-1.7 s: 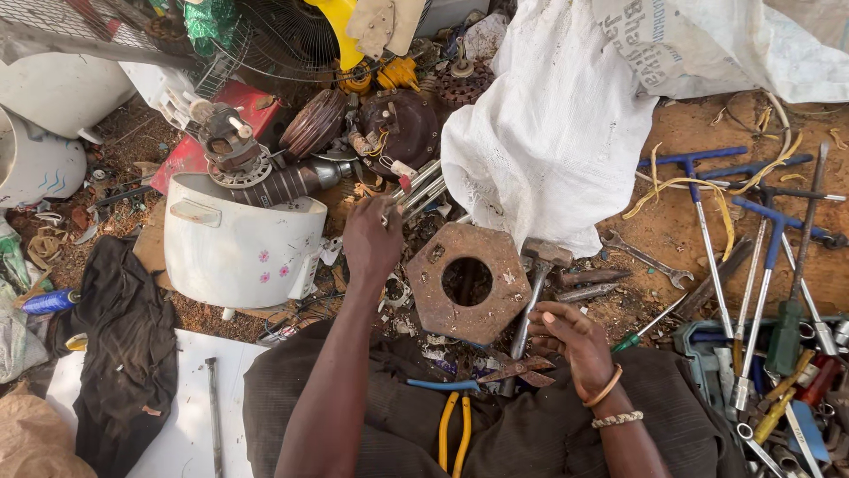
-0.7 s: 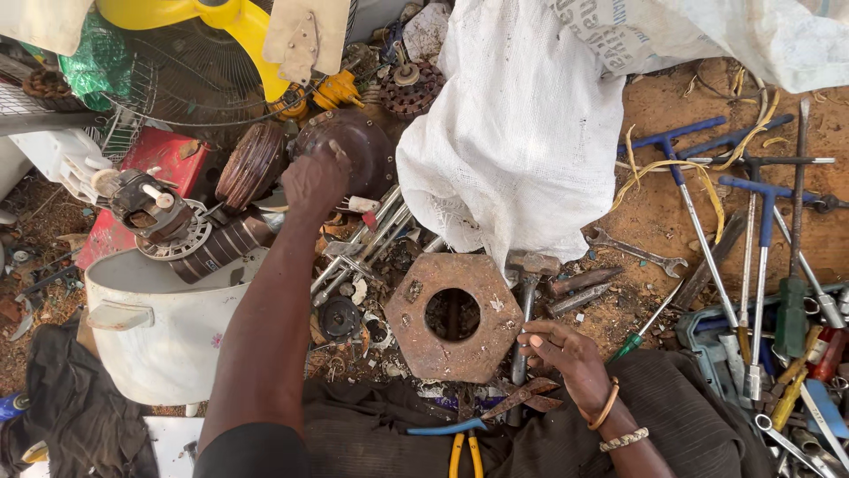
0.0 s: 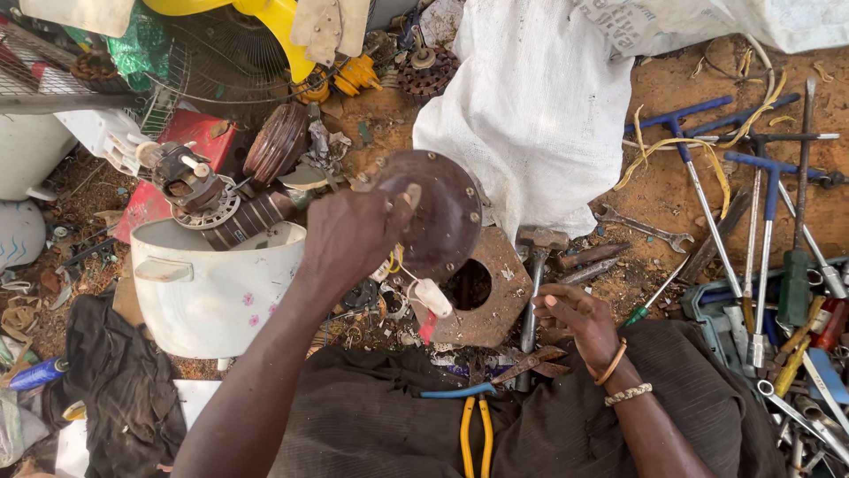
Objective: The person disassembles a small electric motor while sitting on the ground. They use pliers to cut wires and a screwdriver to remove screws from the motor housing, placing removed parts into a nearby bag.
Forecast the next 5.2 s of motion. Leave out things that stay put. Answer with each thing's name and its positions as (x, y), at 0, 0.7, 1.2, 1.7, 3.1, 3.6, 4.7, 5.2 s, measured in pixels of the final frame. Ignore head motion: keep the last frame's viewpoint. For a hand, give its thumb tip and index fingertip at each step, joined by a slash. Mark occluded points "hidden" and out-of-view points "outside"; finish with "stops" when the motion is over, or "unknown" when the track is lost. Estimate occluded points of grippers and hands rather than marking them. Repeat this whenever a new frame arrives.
round brown fan motor: (427, 212) (475, 290) stops
blue-handled snips: (491, 384) (491, 384) (511, 381) outside (493, 425) (508, 416) (502, 413) (503, 422)
white cylindrical capacitor: (432, 297) (468, 367) (469, 366) (469, 366) (469, 366) (498, 383) (489, 376) (451, 369)
thin yellow wires: (397, 260) (458, 327) (458, 327) (458, 327) (479, 302) (508, 319) (508, 317) (480, 312)
left hand: (404, 205)/(398, 194) (463, 351)/(424, 307) (492, 405)/(488, 387) (564, 438)/(562, 397) (485, 311)/(480, 303) (517, 337)/(513, 316) (518, 340)/(518, 325) (490, 327)/(495, 337)
right hand: (550, 298)/(542, 290) (540, 348)/(547, 322) (545, 355)/(550, 333) (614, 443)/(604, 399) (520, 441)/(522, 414) (532, 427)/(536, 407) (534, 405)/(536, 396) (538, 432)/(537, 400)

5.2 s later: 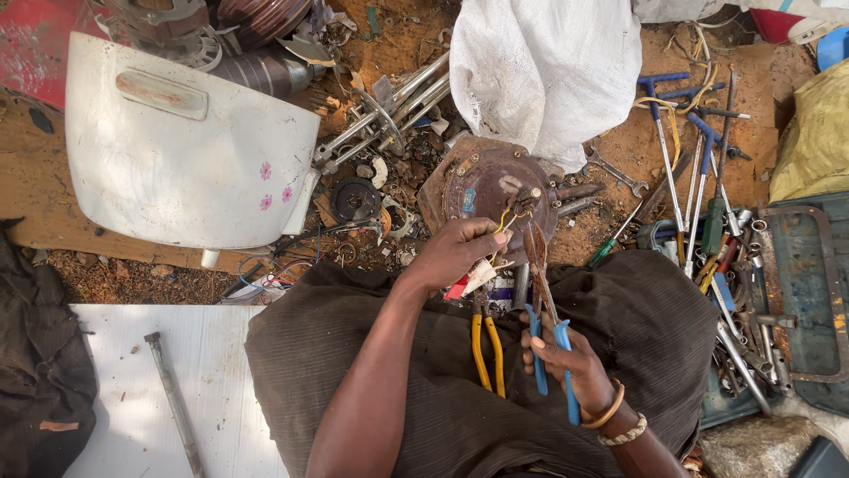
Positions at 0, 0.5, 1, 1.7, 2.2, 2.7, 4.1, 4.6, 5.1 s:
blue-handled snips: (548, 315) (560, 318) (546, 317) (547, 304) (537, 309) (549, 299) (515, 355) (584, 295) (595, 279)
white cylindrical capacitor: (479, 276) (485, 272) (490, 286) hidden hidden (499, 269) (500, 255) (523, 265) (557, 293)
thin yellow wires: (505, 223) (501, 220) (508, 232) (520, 240) (483, 207) (510, 230) (497, 223) (506, 228) (539, 272)
left hand: (507, 241)/(502, 254) (500, 237)/(503, 241) (514, 262)/(507, 253) (508, 259)/(510, 243) (492, 233)/(495, 227) (512, 243)/(514, 240) (506, 235)/(505, 231) (508, 244)/(514, 248) (542, 288)/(546, 280)
right hand: (538, 341)/(523, 319) (548, 367)/(583, 309) (555, 364)/(585, 307) (566, 355)/(593, 300) (550, 361)/(578, 304) (526, 330)/(531, 300) (553, 392)/(502, 360) (551, 353)/(546, 328) (582, 301)/(541, 280)

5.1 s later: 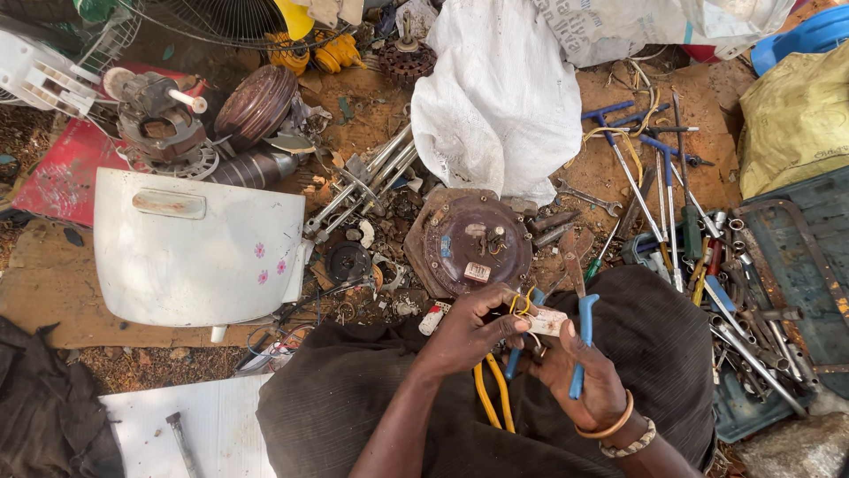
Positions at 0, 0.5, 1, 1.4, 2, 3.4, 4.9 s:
blue-handled snips: (576, 303) (575, 282) (562, 317) (564, 317) (529, 331) (595, 277) (595, 286)
white cylindrical capacitor: (547, 321) (515, 318) (488, 316) (427, 341) (427, 341) (427, 341) (445, 313)
thin yellow wires: (521, 304) (486, 276) (478, 272) (501, 287) (451, 257) hidden hidden
left hand: (525, 319)/(530, 311) (491, 289)/(490, 283) (481, 287)/(477, 277) (500, 303)/(494, 288) (458, 272)/(457, 266) (266, 458)/(244, 449) (433, 322)/(426, 298)
right hand: (566, 326)/(528, 311) (546, 333)/(542, 301) (629, 361)/(610, 287) (663, 357)/(613, 276) (588, 376)/(576, 323) (594, 311)/(566, 297) (595, 317)/(557, 299)

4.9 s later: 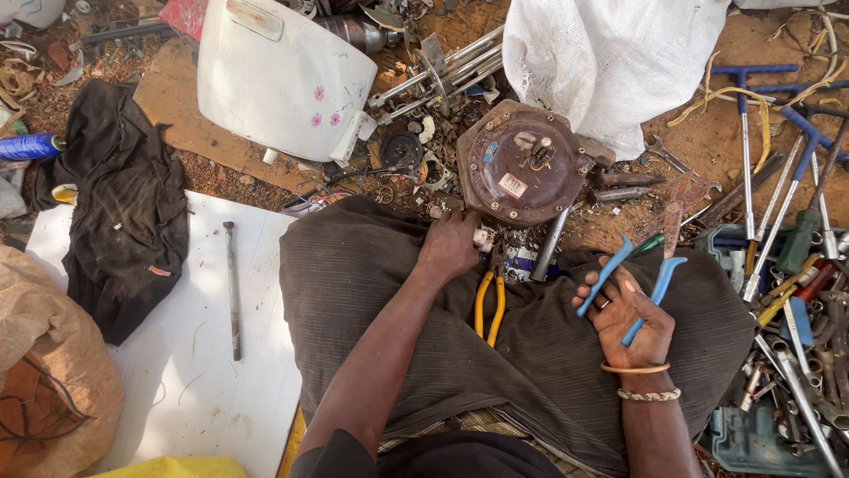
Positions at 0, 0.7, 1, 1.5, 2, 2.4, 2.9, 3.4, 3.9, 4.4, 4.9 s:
blue-handled snips: (649, 256) (652, 245) (647, 241) (666, 249) (658, 244) (657, 245) (634, 256) (666, 239) (669, 211) (671, 224) (688, 212)
black cable with loose wire ends: (356, 175) (356, 175) (356, 175) (356, 175) (335, 178) (115, 204) outside (67, 398) hidden hidden hidden
white cylindrical capacitor: (483, 239) outside hidden hidden hidden hidden hidden hidden hidden hidden hidden
left hand: (468, 242)/(470, 218) outside (217, 379)/(192, 368) (389, 187)/(386, 176) (384, 159)/(388, 140) (76, 243)/(56, 240) outside (73, 376)/(49, 392) (256, 289)/(249, 274) (536, 189)/(538, 140) (489, 206)/(486, 179)
right hand: (633, 286)/(602, 260) (637, 278)/(606, 259) (632, 279)/(605, 259) (647, 288)/(612, 263) (642, 284)/(609, 263) (640, 274)/(609, 259) (650, 244)/(623, 237) (658, 260)/(638, 254) (660, 193)/(645, 214) (658, 199)/(641, 222) (662, 196)/(681, 215)

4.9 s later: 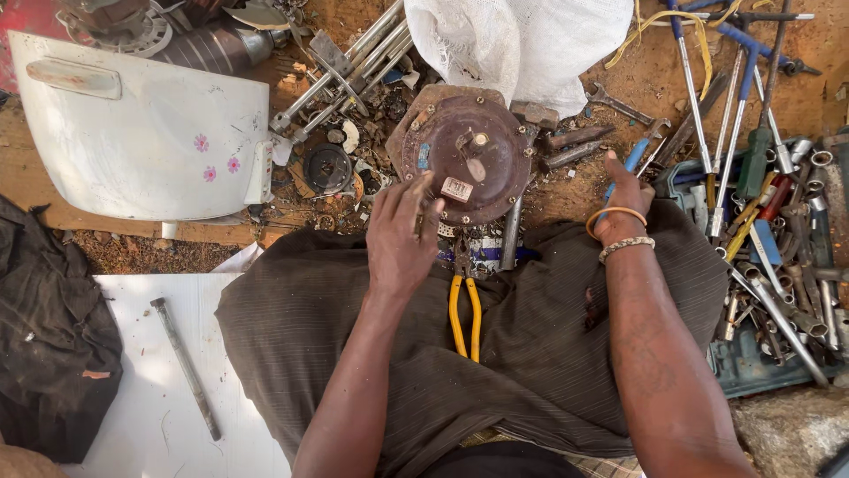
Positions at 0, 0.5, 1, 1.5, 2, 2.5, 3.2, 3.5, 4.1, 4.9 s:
blue-handled snips: (639, 153) (613, 161) stops
green-handled screwdriver: (628, 179) (628, 179) (628, 179) (635, 169) (656, 146) (540, 210) (506, 227) (506, 225) (510, 224) (508, 232)
left hand: (436, 205)/(425, 177) (362, 187)/(358, 175) (354, 192)/(349, 181) (363, 192)/(358, 179) (435, 184)/(428, 146) (463, 161)/(442, 131) (452, 156)/(429, 132) (450, 159)/(436, 129) stops
right hand: (611, 143)/(633, 156) (610, 210)/(616, 203) (615, 201)/(611, 187) (607, 194)/(630, 177) (649, 150)/(647, 142) (525, 245)/(514, 221) (514, 256)/(509, 228) (512, 257)/(510, 227) (516, 255)/(513, 226) (530, 249)/(509, 234)

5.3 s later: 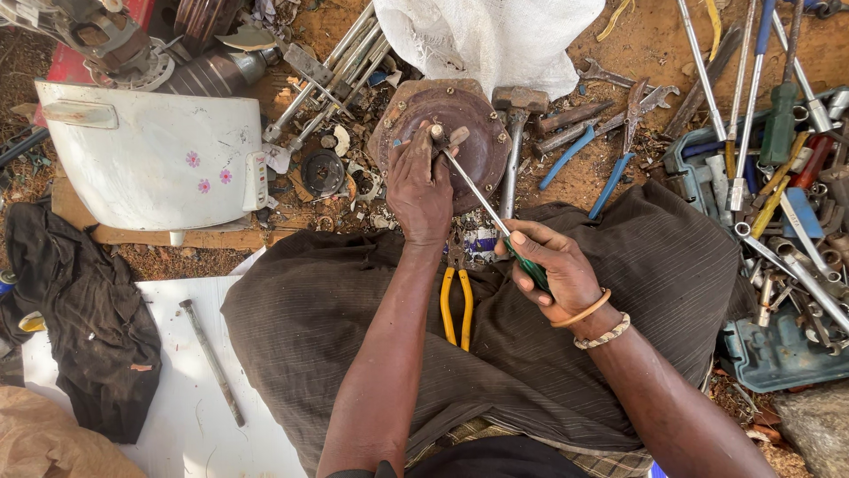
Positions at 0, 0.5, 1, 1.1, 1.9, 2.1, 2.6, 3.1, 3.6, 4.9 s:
green-handled screwdriver: (497, 222) (502, 212) (504, 209) (506, 208) (505, 217) (504, 211) (507, 228) (498, 227) (499, 225) (488, 158)
right hand: (519, 238)/(502, 225) (517, 235)/(522, 218) (502, 201)/(497, 218) (502, 200)/(497, 211) (480, 202)/(489, 198) (478, 191)/(480, 201) (490, 198)/(482, 199) (476, 193)/(468, 201) (471, 196)/(476, 196) (460, 156)/(468, 147)

